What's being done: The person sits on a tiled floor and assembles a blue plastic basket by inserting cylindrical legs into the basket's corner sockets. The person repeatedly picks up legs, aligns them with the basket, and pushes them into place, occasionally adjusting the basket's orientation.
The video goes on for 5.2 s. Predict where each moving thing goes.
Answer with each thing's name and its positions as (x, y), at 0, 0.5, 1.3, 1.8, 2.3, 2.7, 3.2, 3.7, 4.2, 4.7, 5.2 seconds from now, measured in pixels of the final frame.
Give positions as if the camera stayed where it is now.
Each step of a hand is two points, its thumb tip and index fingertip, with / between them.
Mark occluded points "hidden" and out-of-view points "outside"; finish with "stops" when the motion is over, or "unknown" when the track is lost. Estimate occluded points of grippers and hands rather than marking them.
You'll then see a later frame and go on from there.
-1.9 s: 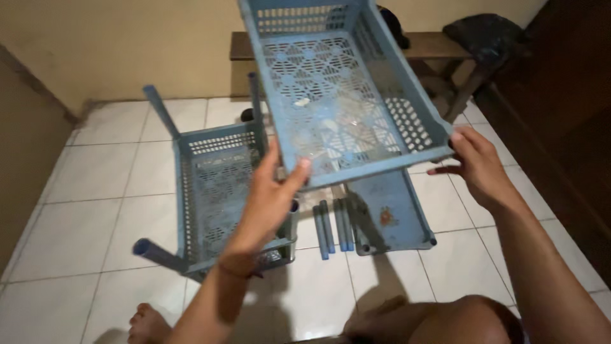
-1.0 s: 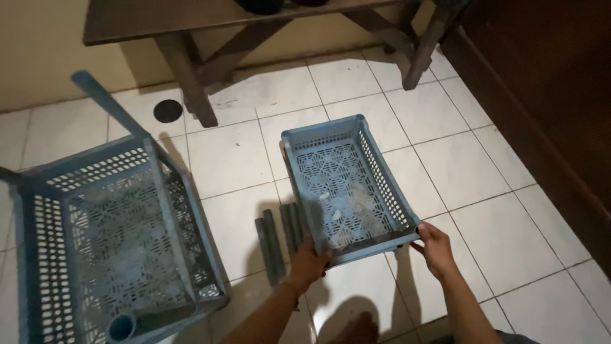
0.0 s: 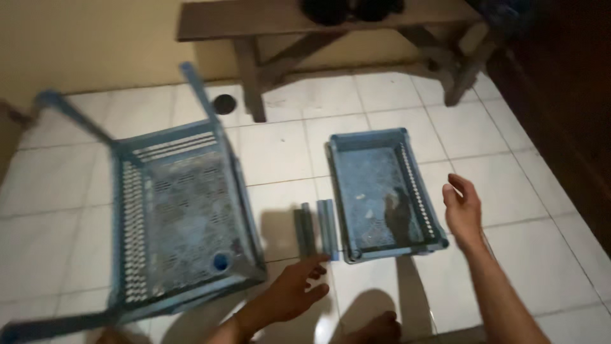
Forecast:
blue plastic tube leg: (237, 267) (237, 267) (230, 281) (228, 280) (237, 275) (238, 273) (242, 268) (230, 275) (246, 263) (249, 259) (243, 263)
left hand: (326, 288)/(327, 258) (205, 296)/(200, 276) (199, 303)/(194, 299) (193, 304)/(182, 284) (202, 301)/(190, 279) (202, 301)/(191, 280) (199, 303)/(187, 279) (198, 299)/(186, 276) (197, 298)/(191, 283) (204, 293)/(191, 272) (203, 293)/(189, 270)
right hand: (447, 187)/(451, 176) (272, 286)/(262, 234) (202, 275)/(212, 280) (196, 279)/(218, 291) (212, 264)/(218, 275) (212, 264)/(223, 268) (211, 266)/(222, 274) (196, 284)/(225, 269) (220, 260)/(235, 255) (222, 255)/(233, 268) (209, 272)/(245, 254)

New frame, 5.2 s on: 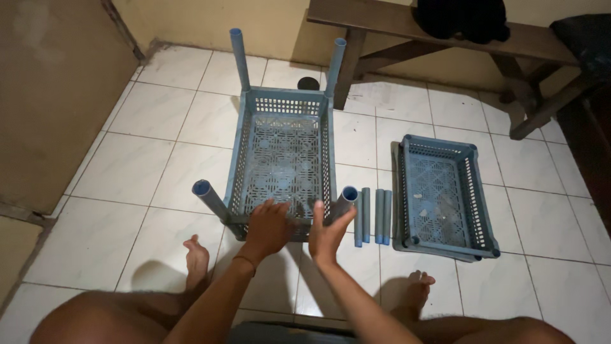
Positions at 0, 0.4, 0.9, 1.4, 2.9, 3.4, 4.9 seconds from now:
blue plastic tube leg: (343, 204) (346, 202) (342, 203) (342, 204) (391, 181) (390, 212) (391, 190)
left hand: (296, 223)/(287, 203) (298, 221)/(288, 203) (294, 222)/(288, 202) (292, 222)/(288, 206) (295, 220)/(292, 199) (354, 281)/(367, 271) (372, 256)/(369, 234)
right hand: (319, 202)/(346, 199) (325, 193)/(331, 210) (322, 198)/(331, 201) (325, 202)/(343, 201) (367, 180)/(374, 183) (384, 226)/(393, 222) (379, 206)/(389, 196)

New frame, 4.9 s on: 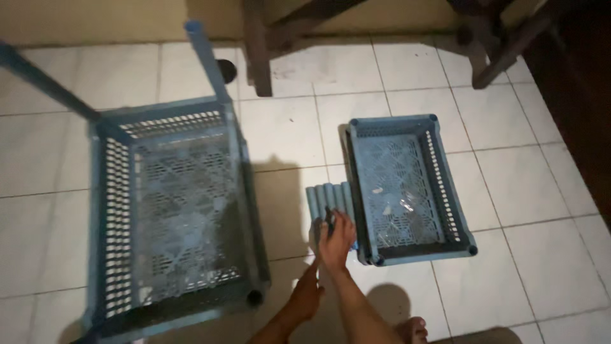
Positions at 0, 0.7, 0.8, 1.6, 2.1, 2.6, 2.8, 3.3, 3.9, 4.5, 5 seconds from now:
blue plastic basket rack: (172, 210) (170, 221) (169, 222) (158, 246) (139, 261) (136, 260) (138, 257) (134, 257) (138, 254) (140, 254) (135, 259)
blue plastic tube leg: (332, 208) (315, 260) stops
blue plastic tube leg: (208, 62) (208, 62) (208, 62) (298, 178) (293, 219) (280, 241) (282, 242) (283, 237) (284, 237) (281, 237) (287, 232)
left hand: (328, 285)/(322, 256) (229, 324)/(214, 280) (224, 323)/(207, 286) (86, 324)/(58, 310) (200, 299)/(188, 275) (231, 286)/(225, 263) (234, 284)/(234, 266) stops
right hand: (325, 224)/(335, 209) (241, 241)/(253, 219) (240, 245)/(253, 224) (276, 234)/(292, 235) (261, 221)/(273, 223) (247, 243)/(260, 254) (244, 249)/(262, 251) (249, 239)/(261, 253) (251, 230)/(259, 244) (239, 247)/(265, 241) (254, 237)/(265, 238)

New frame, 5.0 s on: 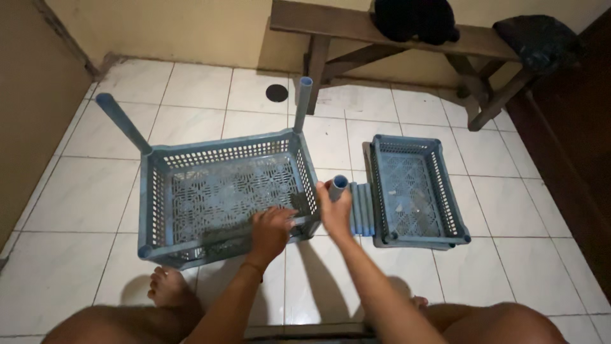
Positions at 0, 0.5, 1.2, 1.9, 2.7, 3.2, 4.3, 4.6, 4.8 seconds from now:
blue plastic tube leg: (335, 192) (330, 192) (329, 185) (330, 185) (332, 189) (333, 190) (337, 190) (343, 186) (372, 159)
left hand: (292, 222)/(295, 214) (289, 221)/(291, 212) (288, 216)/(288, 204) (289, 215)/(288, 203) (290, 219)/(290, 206) (292, 220)/(292, 207) (294, 218)/(294, 205) (295, 218)/(295, 206) (295, 220)/(294, 210)
right hand: (319, 185)/(324, 189) (317, 181)/(318, 193) (312, 176)/(313, 187) (314, 179)/(316, 189) (314, 185)/(317, 193) (315, 190)/(322, 192) (320, 186)/(321, 194) (324, 183)/(327, 187) (357, 161)/(362, 159)

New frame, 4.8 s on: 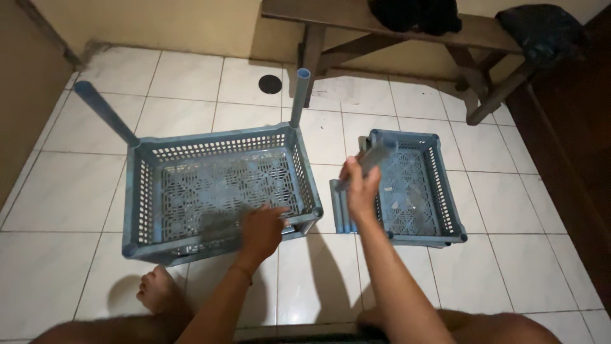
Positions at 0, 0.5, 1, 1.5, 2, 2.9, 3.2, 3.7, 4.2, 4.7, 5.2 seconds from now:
blue plastic basket rack: (221, 191) (223, 186) (221, 187) (224, 183) (220, 190) (241, 176) (240, 173) (236, 180) stops
blue plastic tube leg: (368, 162) (364, 181) (365, 184) (367, 179) (365, 228) stops
blue plastic tube leg: (300, 97) (300, 97) (300, 97) (300, 97) (300, 97) (300, 97) (300, 97) (333, 189) (333, 185) (332, 185) (331, 189)
left hand: (287, 223)/(286, 213) (281, 223)/(287, 211) (281, 226)/(283, 210) (284, 221)/(286, 207) (284, 220)/(293, 215) (237, 211)/(210, 185) (285, 234)/(274, 210) (292, 236)/(294, 222) stops
right hand: (351, 163)/(357, 161) (361, 199)/(371, 192) (352, 222)/(355, 207) (351, 208)/(352, 198) (307, 177)/(312, 165) (291, 226)/(309, 221) (332, 186)/(353, 182) (320, 176)/(319, 191) (315, 191)/(325, 195) (316, 176)/(319, 187) (318, 183)/(322, 188)

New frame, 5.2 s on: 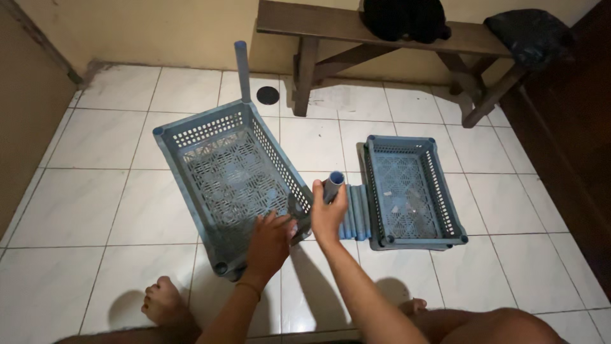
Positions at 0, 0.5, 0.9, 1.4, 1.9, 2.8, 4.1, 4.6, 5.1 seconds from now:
right hand: (317, 182)/(321, 187) (309, 192)/(320, 198) (309, 190)/(323, 187) (314, 187)/(316, 195) (311, 189)/(329, 184) (318, 189)/(324, 189) (309, 193)/(326, 187) (313, 194)/(316, 197) (313, 190)/(320, 192)

